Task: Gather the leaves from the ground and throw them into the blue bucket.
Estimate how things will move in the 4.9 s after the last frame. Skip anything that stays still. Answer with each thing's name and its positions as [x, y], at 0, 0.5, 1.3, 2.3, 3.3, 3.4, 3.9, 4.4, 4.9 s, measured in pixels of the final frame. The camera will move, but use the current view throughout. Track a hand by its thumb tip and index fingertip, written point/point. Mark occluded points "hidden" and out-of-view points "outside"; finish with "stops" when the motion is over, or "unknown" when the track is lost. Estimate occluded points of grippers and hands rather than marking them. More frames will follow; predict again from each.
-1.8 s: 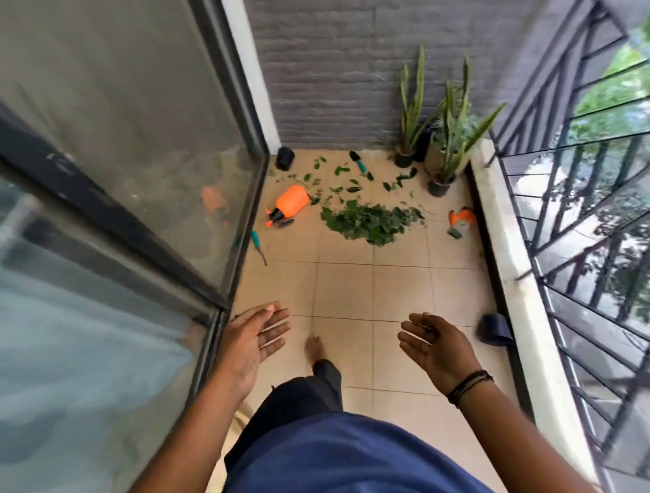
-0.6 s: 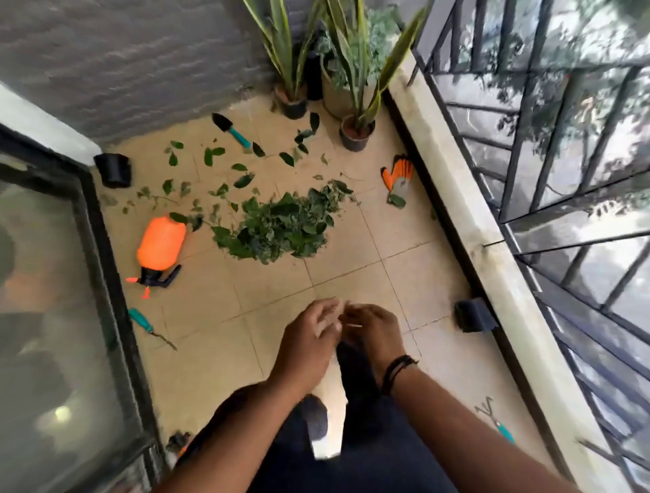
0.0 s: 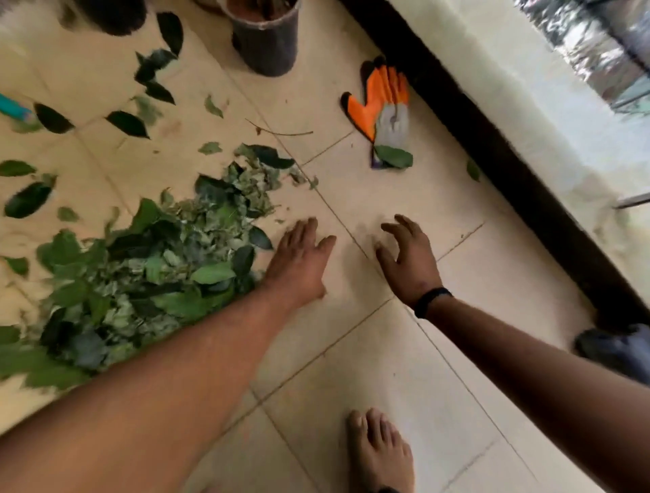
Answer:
pile of green leaves: [142, 269] [142, 269] [142, 269] [142, 269] [189, 265] [189, 268] [185, 274] [160, 289] [160, 289]
handful of green leaves: hidden hidden hidden hidden hidden hidden hidden [189, 152] [20, 154]
broad green leaf: [393, 157] [391, 157] [392, 164] [371, 219] [298, 232] stops
left hand: [319, 291]/[327, 223] [308, 267]/[322, 189] [315, 291]/[319, 189] [320, 286]/[328, 184] [156, 188]/[139, 168] [152, 196]/[147, 182] [165, 231]/[154, 190] [126, 157]/[125, 148] outside/[57, 121]
right hand: [380, 242]/[385, 223] [402, 188]/[406, 164] [392, 205]/[401, 183] [377, 221]/[392, 193] [251, 156]/[272, 127] [258, 141]/[279, 119] [245, 222]/[219, 179] [184, 143]/[173, 139] [39, 175]/[9, 165]

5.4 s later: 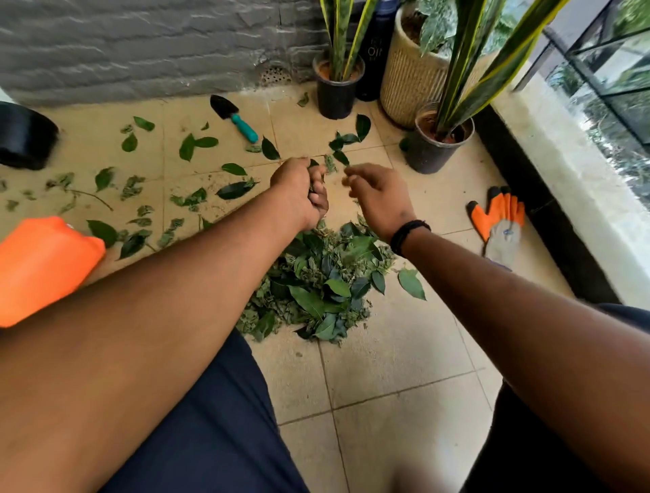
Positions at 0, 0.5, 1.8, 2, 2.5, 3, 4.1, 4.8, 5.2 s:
pile of green leaves: [310, 283] [313, 273] [323, 274] [323, 274] [323, 274] [314, 276] [323, 278] [321, 275] [321, 282]
handful of green leaves: [314, 181] [313, 182] [348, 180] [333, 170] [341, 183] [335, 193] [358, 152] [347, 176] [353, 195]
broad green leaf: [411, 284] [411, 284] [411, 284] [411, 284] [409, 275] [358, 246] hidden hidden hidden
left hand: [309, 163]/[325, 169] [311, 156]/[322, 159] [367, 153]/[365, 160] [344, 161]/[344, 167] [345, 171]/[355, 175] [339, 184]/[349, 187] [358, 130]/[371, 140] [348, 158]/[326, 170] [355, 173]/[335, 183]
right hand: [352, 192]/[344, 188] [318, 309]/[322, 292] [343, 181]/[356, 181] [346, 180]/[352, 171] [403, 277]/[429, 283] [357, 266]/[355, 260] [367, 158]/[378, 155] [351, 279]/[365, 276] [358, 285]/[356, 279]

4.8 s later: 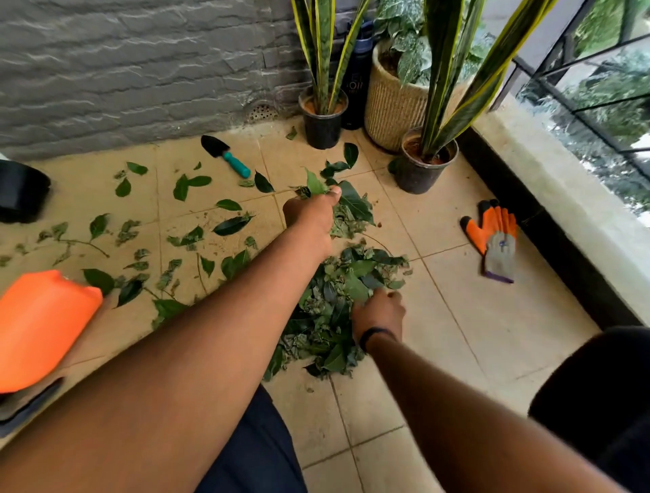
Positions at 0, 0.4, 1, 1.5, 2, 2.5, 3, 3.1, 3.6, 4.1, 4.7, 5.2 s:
pile of green leaves: [325, 305] [324, 314] [308, 305] stops
handful of green leaves: [343, 206] [348, 225] [364, 195] [352, 288] [483, 387] hidden hidden hidden hidden hidden hidden hidden
left hand: [344, 189]/[322, 202] [351, 202]/[332, 212] [375, 183]/[363, 189] [364, 271]/[360, 268] [645, 269]/[596, 224] unknown
right hand: [356, 305]/[369, 302] [363, 311]/[360, 304] [386, 188]/[377, 189] [385, 248]/[360, 263] outside/[586, 220] unknown

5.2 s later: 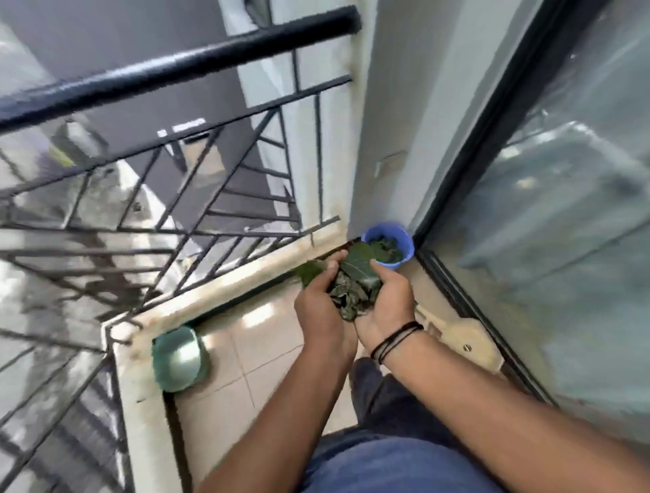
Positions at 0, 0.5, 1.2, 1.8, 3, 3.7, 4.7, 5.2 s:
handful of green leaves: [351, 282] [417, 245] [391, 257] [390, 259] [390, 259] hidden hidden hidden
left hand: [352, 257]/[359, 245] [439, 204]/[439, 208] [398, 231]/[406, 240] [391, 237]/[393, 243] [607, 227]/[602, 250] outside outside outside
right hand: [378, 256]/[359, 245] [443, 205]/[434, 210] [406, 247]/[407, 243] [404, 257]/[402, 259] outside outside outside outside

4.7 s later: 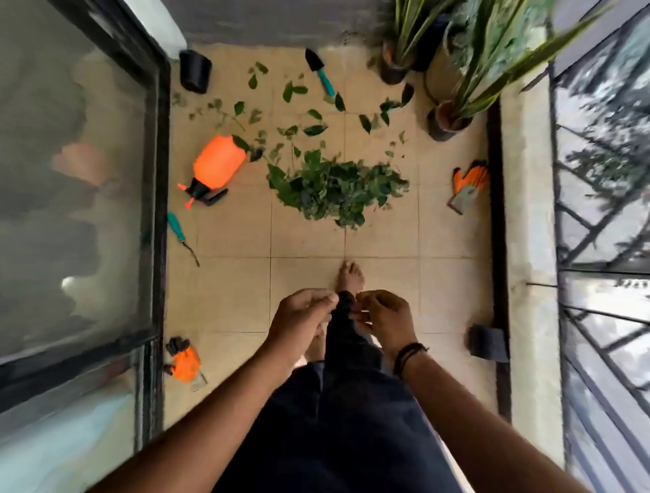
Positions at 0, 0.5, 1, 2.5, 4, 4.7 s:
pile of green leaves: [335, 188] [335, 188] [335, 159] [340, 156] stops
left hand: [336, 296]/[338, 297] [317, 225]/[284, 211] [323, 180]/[297, 164] [287, 171]/[269, 168] [326, 222]/[346, 184] [319, 221]/[345, 182]
right hand: [362, 296]/[355, 304] [341, 247]/[340, 233] [342, 195]/[332, 186] [315, 199]/[313, 186] [346, 225]/[346, 213] [378, 206]/[401, 204]

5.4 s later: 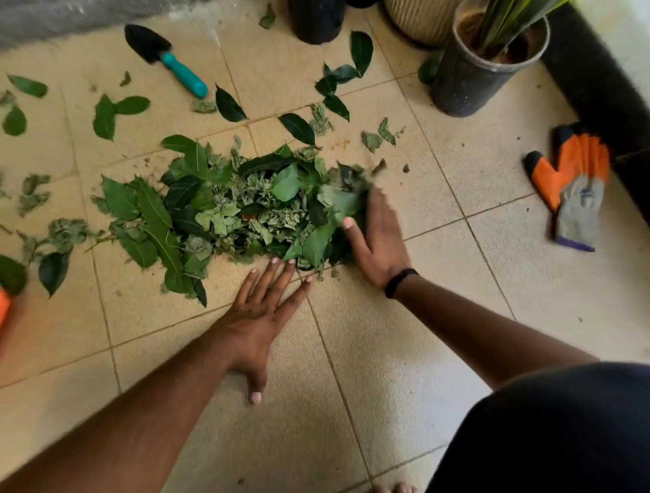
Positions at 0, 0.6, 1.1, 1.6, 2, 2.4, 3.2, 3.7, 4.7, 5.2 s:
pile of green leaves: [249, 208] [247, 206] [246, 206] [246, 206] [236, 209] [235, 205] stops
small crumpled leaf: [267, 17] [267, 17] [267, 17] [267, 17] [267, 17] [267, 17] [267, 17] [267, 17] [267, 17] [241, 57]
left hand: [269, 402]/[304, 273] [268, 398]/[301, 271] [270, 391]/[303, 271] [272, 393]/[302, 272] [269, 388]/[301, 271] [272, 391]/[302, 272] [269, 388]/[300, 271] [259, 325]/[298, 277] [275, 79]/[275, 18] [240, 84]/[248, 63]
right hand: [349, 216]/[375, 184] [331, 145]/[338, 122] [366, 83]/[411, 67] [319, 106]/[325, 79] [292, 122]/[303, 118] [289, 135]/[329, 105] [236, 130]/[270, 81] [249, 169]/[260, 104] [243, 169]/[259, 106] [237, 164]/[258, 105]

